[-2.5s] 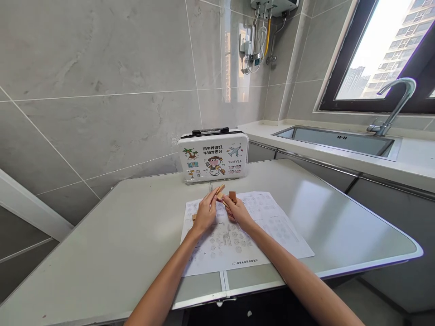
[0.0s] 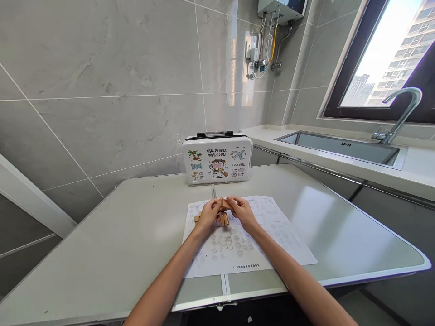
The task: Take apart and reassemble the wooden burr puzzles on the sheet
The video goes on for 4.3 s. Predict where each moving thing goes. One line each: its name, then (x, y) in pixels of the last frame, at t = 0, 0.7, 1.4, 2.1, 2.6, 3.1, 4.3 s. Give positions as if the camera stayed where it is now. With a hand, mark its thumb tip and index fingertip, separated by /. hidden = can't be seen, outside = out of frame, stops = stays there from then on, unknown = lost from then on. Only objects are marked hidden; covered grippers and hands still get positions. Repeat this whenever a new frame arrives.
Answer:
dark wooden cross puzzle: (224, 209) (221, 208) (220, 208) (241, 190) (260, 193) stops
light wooden burr puzzle: (197, 219) hidden hidden hidden (206, 214) (202, 217) (205, 219)
left hand: (224, 198)/(223, 206) (222, 196)/(224, 205) (220, 197)/(220, 206) (214, 194)/(218, 194) (218, 217)/(217, 206) (210, 231)/(207, 207) (208, 231)/(202, 217)
right hand: (228, 197)/(227, 205) (226, 199)/(224, 203) (224, 204)/(224, 205) (240, 192)/(243, 196) (256, 189)/(261, 197) (260, 188)/(265, 198) (212, 224)/(207, 214)

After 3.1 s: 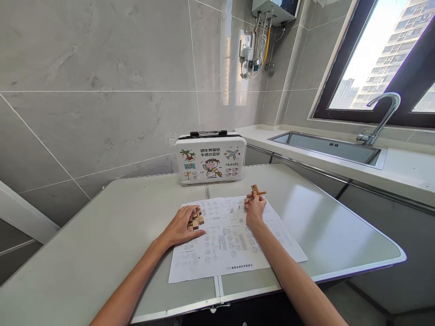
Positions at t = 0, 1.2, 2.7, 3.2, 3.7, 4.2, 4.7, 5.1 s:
light wooden burr puzzle: (196, 219) (199, 221) (200, 219) (201, 219) (201, 219) (199, 215) (192, 210) (191, 210)
left hand: (203, 233)/(201, 208) (201, 233)/(196, 218) (208, 228)/(201, 211) (209, 230)/(202, 212) (210, 233)/(204, 213) (207, 224)/(199, 209) (200, 214)/(193, 206) (201, 215)/(192, 202)
right hand: (254, 189)/(258, 198) (205, 226)/(201, 216) (209, 216)/(205, 219) (205, 219)/(203, 215) (205, 220)/(209, 216) (206, 216)/(209, 212) (204, 232)/(200, 225) (204, 227)/(202, 220)

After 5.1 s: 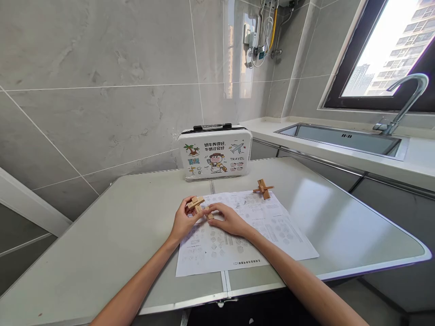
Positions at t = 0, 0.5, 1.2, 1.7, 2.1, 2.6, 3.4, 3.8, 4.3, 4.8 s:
light wooden burr puzzle: (195, 205) (202, 208) (205, 214) (207, 217) (205, 214) (209, 210) (251, 193) stops
left hand: (206, 210)/(196, 197) (210, 216)/(202, 199) (216, 228)/(210, 207) (218, 229)/(211, 208) (217, 225)/(209, 205) (213, 219)/(208, 198) (211, 215)/(209, 209) stops
right hand: (209, 222)/(207, 214) (216, 204)/(213, 207) (210, 214)/(213, 210) (209, 215)/(212, 210) (212, 209)/(214, 218) (217, 200)/(218, 214) (251, 183)/(247, 194) (229, 193)/(234, 198) stops

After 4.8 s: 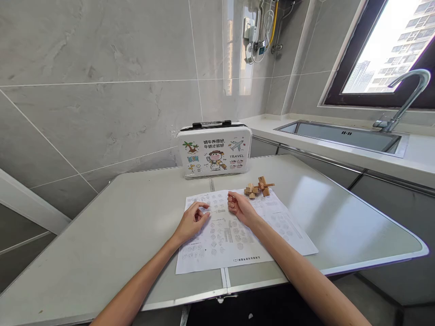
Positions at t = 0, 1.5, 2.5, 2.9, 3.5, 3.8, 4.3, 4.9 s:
right hand: (227, 192)/(233, 197) (227, 192)/(234, 197) (227, 192)/(233, 197) (227, 192)/(233, 197) (228, 192)/(233, 197) (228, 192)/(233, 197) (251, 184)/(254, 188) (270, 180)/(273, 183)

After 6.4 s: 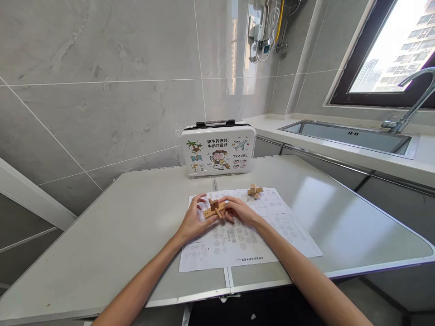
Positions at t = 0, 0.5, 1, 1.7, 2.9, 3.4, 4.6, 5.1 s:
dark wooden cross puzzle: (215, 210) (211, 213) (211, 215) (211, 214) (215, 210) (207, 205) (213, 210) (215, 212)
left hand: (216, 217)/(208, 196) (220, 225)/(213, 198) (222, 229)/(214, 201) (221, 229)/(213, 200) (211, 209)/(210, 211) (205, 202)/(204, 205) (209, 204)/(208, 205) (211, 209)/(206, 210)
right hand: (223, 204)/(218, 203) (217, 210)/(214, 209) (216, 209)/(218, 212) (216, 208)/(219, 212) (213, 224)/(212, 200) (215, 218)/(216, 197) (211, 231)/(212, 200) (212, 230)/(212, 198)

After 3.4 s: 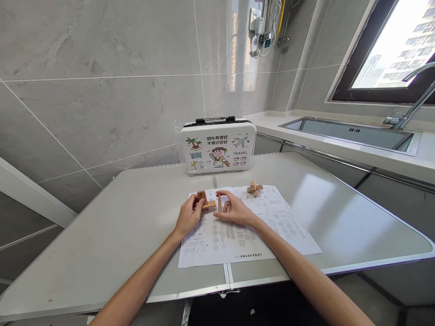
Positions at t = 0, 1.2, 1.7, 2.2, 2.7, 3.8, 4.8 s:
dark wooden cross puzzle: (206, 202) (212, 207) (214, 209) (215, 210) (214, 210) (215, 209) (215, 212)
left hand: (204, 200)/(204, 203) (209, 201)/(207, 203) (211, 206)/(206, 208) (211, 205)/(205, 208) (212, 205)/(205, 209) (202, 197)/(201, 199) (209, 207)/(208, 206)
right hand: (214, 216)/(215, 195) (210, 228)/(211, 198) (212, 228)/(212, 195) (215, 221)/(213, 199) (212, 223)/(213, 199) (217, 214)/(217, 187) (213, 216)/(214, 194)

